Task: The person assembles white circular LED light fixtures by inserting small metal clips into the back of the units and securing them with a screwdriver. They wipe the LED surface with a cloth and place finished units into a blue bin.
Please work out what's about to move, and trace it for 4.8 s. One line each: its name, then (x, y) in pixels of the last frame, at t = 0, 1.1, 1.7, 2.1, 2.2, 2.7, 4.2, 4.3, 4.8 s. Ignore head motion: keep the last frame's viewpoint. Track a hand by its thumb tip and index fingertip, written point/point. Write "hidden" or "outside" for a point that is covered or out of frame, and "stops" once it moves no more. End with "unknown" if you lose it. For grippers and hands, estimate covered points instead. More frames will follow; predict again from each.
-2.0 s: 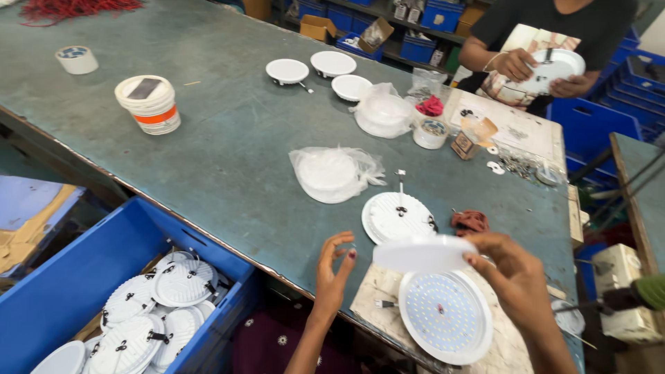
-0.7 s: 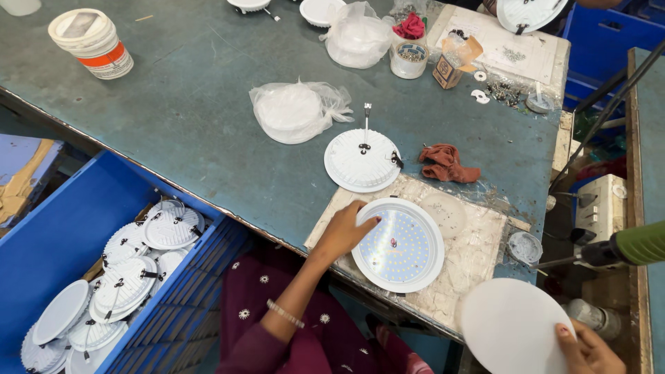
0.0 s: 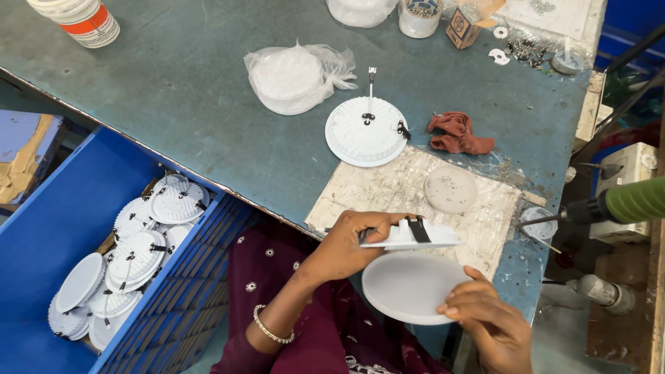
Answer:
white round LED light housing: (412, 234) (402, 226) (401, 224) (391, 225) (392, 227) (395, 245) (395, 260) (395, 260) (392, 266)
white round diffuser cover: (418, 288) (404, 239) (404, 233) (391, 226) (392, 228) hidden hidden hidden hidden
left hand: (384, 247)/(366, 237) (400, 265)/(411, 215) (397, 244)/(409, 215) (362, 211)/(363, 182) (360, 212)/(362, 182) (396, 265)/(401, 203) (394, 279)/(391, 218) (393, 279)/(390, 218) (386, 289)/(399, 256)
right hand: (455, 313)/(450, 311) (418, 245)/(430, 231) (414, 241)/(435, 229) (417, 252)/(416, 237) (419, 256)/(417, 241) (413, 270)/(423, 236) (412, 223)/(413, 248) (411, 224)/(413, 247) (406, 235)/(407, 256)

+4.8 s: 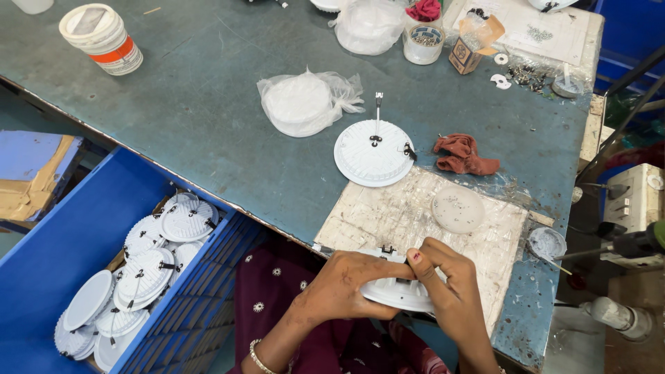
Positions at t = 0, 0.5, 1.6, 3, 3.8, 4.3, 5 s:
white round LED light housing: (400, 286) (398, 285) (406, 286) (418, 278) (404, 283) stops
left hand: (395, 309)/(408, 275) (392, 317)/(407, 291) (411, 308)/(433, 277) (417, 298)/(439, 274) (396, 310)/(412, 293) (402, 310)/(419, 294) (411, 310)/(430, 291)
right hand: (414, 254)/(416, 275) (470, 216)/(469, 211) (433, 296)/(434, 299) (612, 262)/(639, 242) (462, 258)/(464, 249) (458, 286)/(453, 281) (433, 308)/(438, 307)

